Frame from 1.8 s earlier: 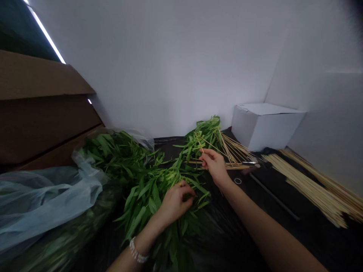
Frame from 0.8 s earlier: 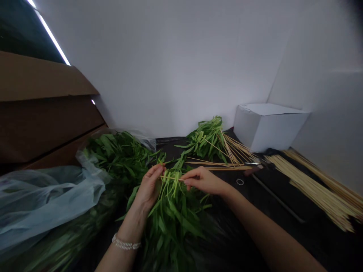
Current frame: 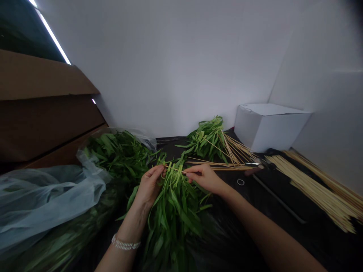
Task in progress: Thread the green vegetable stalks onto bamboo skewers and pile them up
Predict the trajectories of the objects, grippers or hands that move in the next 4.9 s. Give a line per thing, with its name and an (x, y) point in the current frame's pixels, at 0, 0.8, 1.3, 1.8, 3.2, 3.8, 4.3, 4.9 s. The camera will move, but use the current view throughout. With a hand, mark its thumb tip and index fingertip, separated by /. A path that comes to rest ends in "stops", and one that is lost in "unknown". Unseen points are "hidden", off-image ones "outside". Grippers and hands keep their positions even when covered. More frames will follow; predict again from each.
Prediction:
bamboo skewer with green stalks: (190, 175) (191, 174) (180, 162) (216, 136) (218, 139) (218, 139) hidden hidden
bamboo skewer: hidden hidden hidden hidden (210, 164) (206, 151) (200, 165) (211, 171)
leafy green stalk: (163, 185) (165, 186) (147, 168) (192, 124) hidden hidden hidden hidden
leafy green stalk: hidden hidden hidden hidden hidden (174, 192) (163, 185) (169, 188)
left hand: (166, 168)/(165, 166) (167, 168)/(167, 168) (158, 165)/(156, 161) (147, 161)/(153, 156) (183, 191)/(186, 195) (179, 185)/(176, 185) (164, 164)/(165, 160) (171, 168)/(172, 162)
right hand: (187, 175)/(182, 174) (186, 176)/(181, 176) (198, 167)/(194, 167) (221, 148)/(221, 150) (216, 159)/(214, 160) (211, 153)/(212, 148) (203, 165)/(196, 158) (192, 169)/(187, 166)

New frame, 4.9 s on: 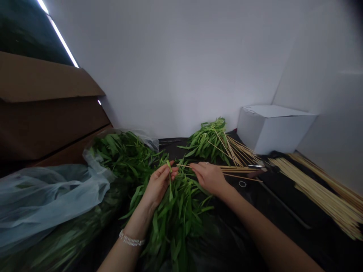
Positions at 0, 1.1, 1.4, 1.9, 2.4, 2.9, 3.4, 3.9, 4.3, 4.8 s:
bamboo skewer: (213, 172) (212, 177) (213, 181) (211, 177) (212, 177) (212, 177) (212, 177) (212, 177) (212, 178) (214, 181)
leafy green stalk: (171, 189) (172, 191) (177, 197) (179, 193) (179, 193) (178, 192) (178, 192) (178, 192) stops
leafy green stalk: hidden hidden hidden hidden (165, 190) (161, 179) (165, 183) (168, 184) (168, 185) (171, 189)
left hand: (173, 168)/(174, 163) (175, 171)/(175, 168) (182, 176)/(183, 175) (168, 168)/(168, 167) (172, 176)/(174, 174) (162, 166)/(163, 162) (169, 168)/(170, 165) (172, 169)/(172, 166) (172, 169)/(172, 168) (175, 172)/(176, 172)
right hand: (194, 170)/(189, 167) (193, 176)/(187, 170) (190, 178)/(185, 176) (193, 173)/(190, 174) (193, 174)/(191, 174) (193, 174)/(190, 172) (192, 174)/(189, 172) (192, 175)/(189, 173) (193, 175)/(188, 174) (193, 178)/(188, 176)

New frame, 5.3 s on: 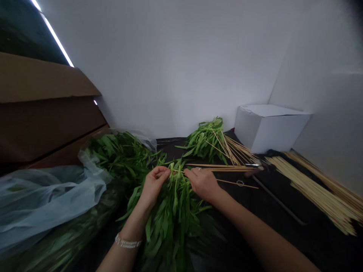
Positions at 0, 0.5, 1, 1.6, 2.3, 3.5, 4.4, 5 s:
bamboo skewer: (211, 179) (212, 179) (211, 181) (205, 179) (207, 180) (205, 164) (202, 174) (204, 175)
leafy green stalk: (176, 194) (176, 194) (175, 196) (173, 195) (177, 195) (181, 179) (176, 186) (177, 187)
leafy green stalk: (168, 188) (170, 188) (168, 189) (167, 188) (170, 189) (174, 172) (167, 185) (169, 186)
leafy green stalk: hidden hidden hidden hidden hidden (162, 192) (156, 176) (159, 179)
left hand: (172, 171)/(169, 172) (172, 171)/(173, 170) (173, 173)/(173, 172) (173, 172)/(173, 172) (171, 171)/(173, 170) (169, 183)/(172, 180) (162, 167)/(159, 160) (161, 166)/(161, 163)
right hand: (191, 177)/(185, 173) (189, 177)/(184, 171) (190, 178)/(185, 175) (188, 179)/(183, 174) (190, 179)/(184, 174) (200, 163)/(196, 160) (192, 173)/(188, 171) (192, 175)/(186, 172)

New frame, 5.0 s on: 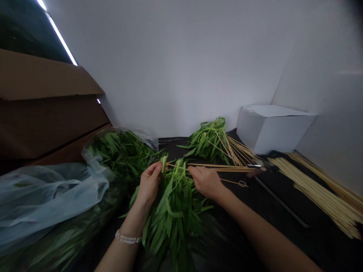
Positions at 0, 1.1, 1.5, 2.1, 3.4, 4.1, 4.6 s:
bamboo skewer: (206, 175) (208, 177) (207, 178) (204, 168) (210, 162) stops
leafy green stalk: (179, 186) (180, 188) (180, 188) (180, 180) (185, 169) stops
leafy green stalk: (171, 185) (172, 188) (172, 188) (173, 179) (179, 166) stops
leafy green stalk: (162, 178) (164, 181) (165, 182) (170, 174) (177, 163) stops
leafy green stalk: hidden hidden hidden hidden (159, 189) (159, 185) (158, 171)
left hand: (164, 165)/(163, 162) (166, 167)/(164, 165) (169, 167)/(167, 166) (161, 164)/(163, 163) (165, 178)/(165, 177) (167, 178)/(167, 177) (161, 167)/(162, 165)
right hand: (194, 175)/(188, 171) (194, 176)/(188, 173) (194, 177)/(188, 174) (198, 168)/(193, 166) (206, 159)/(202, 157) stops

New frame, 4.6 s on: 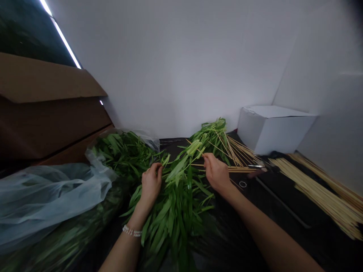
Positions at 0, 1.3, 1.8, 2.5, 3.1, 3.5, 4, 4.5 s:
bamboo skewer: (210, 162) (206, 175) (206, 175) (209, 179) (208, 180) (205, 179) (186, 156) (213, 132)
leafy green stalk: (184, 168) (181, 186) (181, 186) (182, 189) (182, 189) (181, 189) (161, 173) (189, 122)
leafy green stalk: (179, 166) (174, 185) (174, 185) (176, 188) (175, 188) (174, 186) (153, 173) (184, 121)
leafy green stalk: (177, 163) (169, 183) (169, 183) (171, 186) (171, 186) (170, 185) (149, 172) (181, 119)
leafy green stalk: (159, 172) (162, 176) (163, 175) (164, 179) (165, 181) (165, 181) (145, 169) (179, 121)
left hand: (162, 167)/(163, 165) (166, 166)/(166, 164) (166, 166)/(166, 163) (169, 167)/(166, 164) (169, 168)/(169, 168) (179, 178)/(178, 170) (159, 163)/(157, 160) (171, 170)/(171, 164)
right hand: (206, 159)/(203, 157) (195, 174)/(189, 170) (196, 175)/(188, 169) (194, 178)/(188, 172) (192, 179)/(187, 173) (192, 177)/(186, 171) (205, 159)/(203, 158) (226, 150)/(220, 143)

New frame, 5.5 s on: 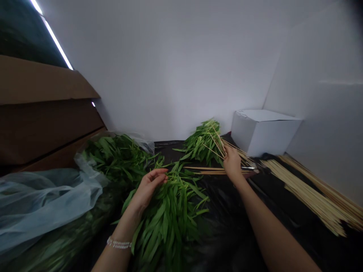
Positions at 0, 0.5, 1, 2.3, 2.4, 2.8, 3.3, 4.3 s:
bamboo skewer: hidden (218, 171) (218, 171) (218, 171) (218, 168) (213, 163) (199, 164) (191, 175)
leafy green stalk: hidden hidden hidden (149, 195) (148, 195) (147, 193) (138, 178) (149, 189)
left hand: (166, 175)/(168, 171) (167, 175)/(167, 171) (160, 170)/(160, 168) (155, 179)/(156, 179) (156, 175)/(156, 178) (151, 178)/(152, 170) (141, 166)/(143, 162) (154, 168)/(154, 165)
right hand: (228, 157)/(223, 145) (210, 163)/(207, 164) (211, 170)/(210, 172) (211, 169)/(208, 170) (210, 168)/(207, 169) (215, 165)/(211, 164) (198, 168)/(192, 164) (191, 176)/(183, 170)

